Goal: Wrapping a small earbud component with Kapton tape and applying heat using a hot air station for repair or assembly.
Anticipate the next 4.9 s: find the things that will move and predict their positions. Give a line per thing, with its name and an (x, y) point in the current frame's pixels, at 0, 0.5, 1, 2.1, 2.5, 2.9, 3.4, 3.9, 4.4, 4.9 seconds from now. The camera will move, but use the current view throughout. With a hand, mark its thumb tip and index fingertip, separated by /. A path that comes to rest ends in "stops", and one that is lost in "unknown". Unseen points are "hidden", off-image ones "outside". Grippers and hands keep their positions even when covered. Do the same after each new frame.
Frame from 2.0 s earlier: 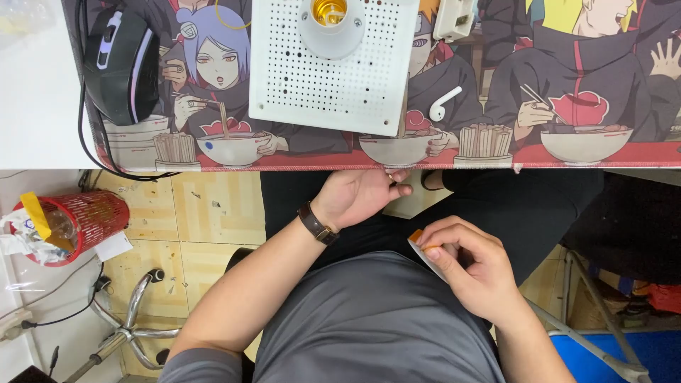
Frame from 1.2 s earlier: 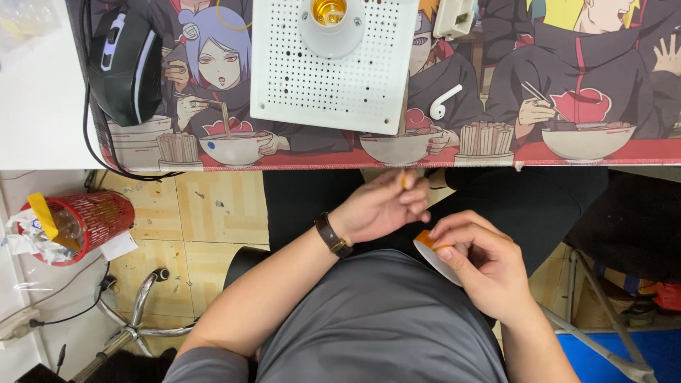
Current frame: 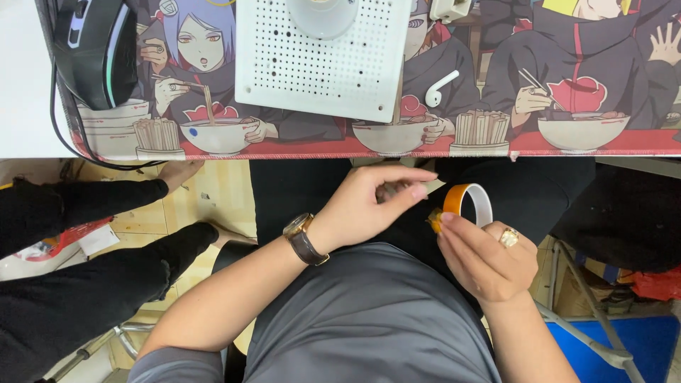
roll of amber Kapton tape: (466, 206) (452, 207) (451, 203) (455, 223) (466, 219) (511, 242) (506, 256) (507, 256) (506, 256) (500, 242)
white earbud: (439, 88) (439, 88) (439, 88) (439, 88) (439, 88) (498, 193) (495, 216) stops
left hand: (422, 193)/(432, 179) (418, 213)/(422, 208) (350, 114)/(363, 107) (442, 205)/(439, 208) (455, 100)/(438, 78) (501, 218)/(511, 178) (496, 247)/(499, 204) (496, 249)/(499, 206) (496, 247)/(499, 204) (500, 243)/(501, 207)
right hand: (443, 221)/(443, 233) (428, 233)/(423, 236) (435, 213)/(429, 214) (440, 210)/(436, 214) (476, 213)/(470, 215) (518, 220)/(509, 221) (508, 222)/(501, 217) (509, 220)/(502, 216) (507, 219)/(501, 215) (494, 215)/(497, 204)

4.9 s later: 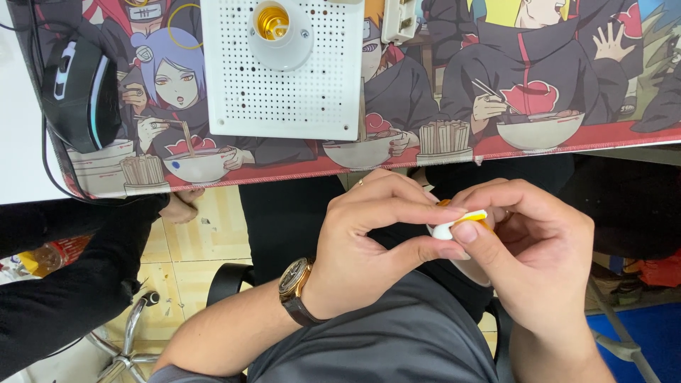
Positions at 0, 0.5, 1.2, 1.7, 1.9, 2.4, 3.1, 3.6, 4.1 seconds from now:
roll of amber Kapton tape: (464, 247) (453, 196) (439, 216) (456, 241) (457, 234) (447, 229) (450, 194) (461, 233) (454, 227)
white earbud: (456, 223) (458, 225) (456, 224) (461, 227) (462, 228) (441, 226) (452, 222) (457, 220) (460, 216)
left hand: (460, 248)/(455, 215) (462, 239)/(459, 221) (447, 242)/(440, 220) (467, 260)/(455, 201) (465, 253)/(433, 220) (427, 233)/(429, 232) (428, 194)/(419, 245) (453, 239)/(443, 217) (444, 224)/(436, 243)
right hand: (456, 222)/(459, 211) (486, 217)/(480, 206) (469, 243)/(464, 209) (467, 228)/(470, 217) (463, 226)/(468, 217) (446, 232)/(450, 216) (459, 223)/(462, 214) (465, 219)/(463, 211) (463, 218)/(465, 209)

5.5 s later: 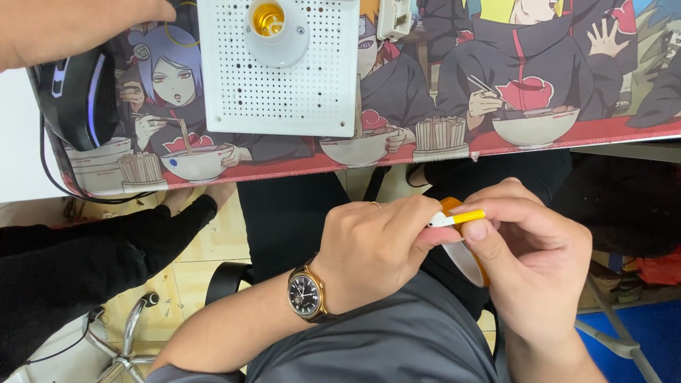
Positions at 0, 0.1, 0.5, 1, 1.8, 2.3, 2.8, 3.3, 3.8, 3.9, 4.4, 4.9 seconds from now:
roll of amber Kapton tape: (464, 245) (464, 244) (459, 232) (463, 235) (463, 253) (463, 255) (466, 253) (465, 258) (463, 254) (463, 255) (462, 247) (442, 235)
white earbud: (454, 218) (454, 218) (457, 215) (459, 218) (457, 223) (454, 222) (448, 230) (448, 224) (447, 222) (448, 221) (454, 224) (452, 235)
left hand: (450, 231)/(431, 217) (448, 230)/(429, 218) (440, 209)/(425, 258) (444, 207)/(436, 257) (465, 228)/(430, 212) (437, 212)/(434, 247) (432, 205)/(419, 261) (454, 244)/(417, 215) (440, 241)/(422, 242) (439, 239)/(421, 255) (439, 223)/(434, 268) (440, 243)/(426, 283)
right hand: (466, 223)/(463, 213) (465, 221)/(465, 213) (460, 218)/(467, 210) (470, 220)/(465, 211) (466, 223)/(466, 212) (462, 225)/(457, 213) (458, 233)/(450, 221) (460, 224)/(454, 216) (457, 225)/(455, 216) (457, 223)/(456, 214) (462, 224)/(459, 214) (455, 238)/(448, 217)

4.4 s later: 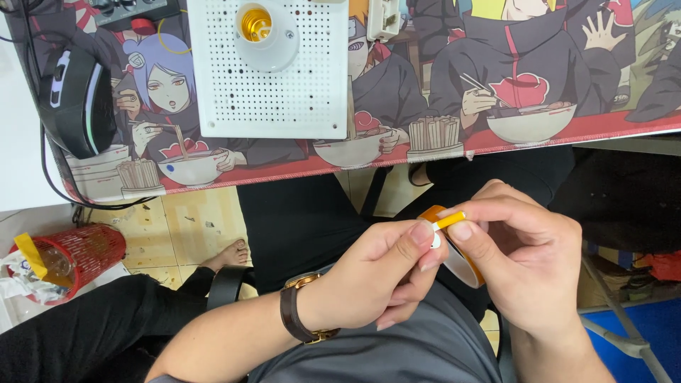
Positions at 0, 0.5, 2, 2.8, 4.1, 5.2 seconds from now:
roll of amber Kapton tape: (453, 248) (432, 236) (437, 221) (435, 246) (427, 224) (419, 250)
white earbud: (444, 224) (441, 236) (446, 239) (427, 231) (436, 239) (428, 229)
left hand: (428, 224)/(424, 269) (426, 245)/(415, 285) (432, 237)/(403, 281) (416, 245)/(410, 240) (422, 214)/(393, 282) (408, 242)/(409, 250)
right hand: (453, 225)/(450, 215) (445, 239)/(438, 218) (445, 235)/(447, 232) (437, 227)/(433, 225) (447, 231)/(441, 227) (440, 230)/(430, 218)

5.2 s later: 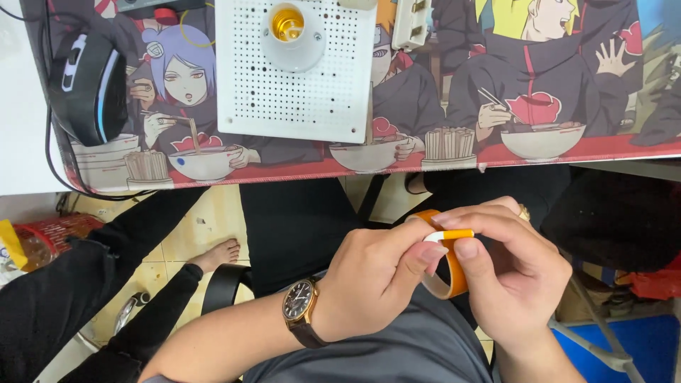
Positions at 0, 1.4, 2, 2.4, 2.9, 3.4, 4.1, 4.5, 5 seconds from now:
roll of amber Kapton tape: (438, 255) (445, 237) (444, 250) (447, 258) (446, 257) (440, 230) (440, 208) (437, 210) (423, 248)
white earbud: (448, 235) (456, 250) (443, 228) (444, 228) (445, 230) (448, 250) (447, 238) (444, 241) (453, 249)
left hand: (430, 247)/(426, 255) (435, 256)/(435, 271) (428, 237)/(417, 245) (439, 240)/(411, 256) (433, 246)/(412, 252) (449, 269)/(415, 248) (428, 237)/(417, 287) (427, 235)/(405, 291) (431, 241)/(408, 302)
right hand: (462, 237)/(449, 224) (461, 252)/(452, 239) (447, 229)/(441, 224) (454, 228)/(445, 227) (454, 232)/(447, 223) (458, 248)/(445, 241) (453, 235)/(441, 229) (456, 236)/(441, 228) (464, 256)/(436, 230)

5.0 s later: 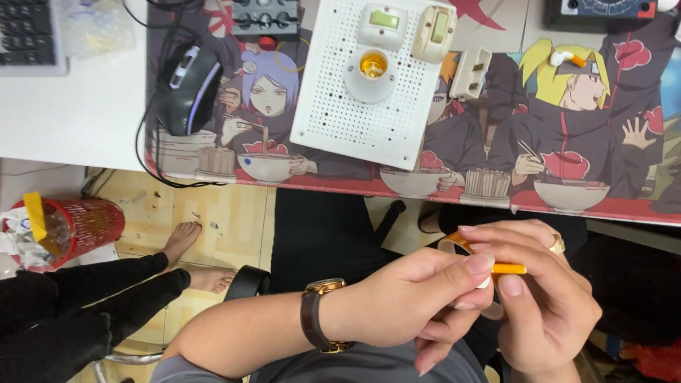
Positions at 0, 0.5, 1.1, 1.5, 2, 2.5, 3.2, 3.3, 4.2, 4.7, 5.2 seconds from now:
roll of amber Kapton tape: (468, 268) (467, 234) (447, 264) (443, 235) (439, 215) (469, 223) (571, 230) (564, 231) (467, 249) (470, 256) (466, 243)
white earbud: (500, 270) (486, 269) (442, 242) (431, 240) (436, 236) (481, 202) (590, 224) (582, 227) (475, 221) (475, 247) (471, 255)
left hand: (486, 258)/(455, 311) (464, 250)/(438, 303) (440, 252)/(417, 239) (414, 242)/(417, 241) (415, 224)/(403, 267) (442, 226)/(439, 179) (460, 258)/(560, 267) (474, 255)/(569, 281) (442, 217)/(442, 209) (469, 253)/(447, 221) (454, 267)/(444, 254)
right hand: (509, 278)/(479, 255) (499, 268)/(479, 258) (452, 236)/(438, 247) (436, 244)/(427, 237) (444, 237)/(434, 234) (492, 202)/(479, 200) (558, 266)/(571, 227) (547, 251)/(553, 221) (485, 222)/(471, 214) (484, 248)/(472, 241) (479, 257)/(469, 245)

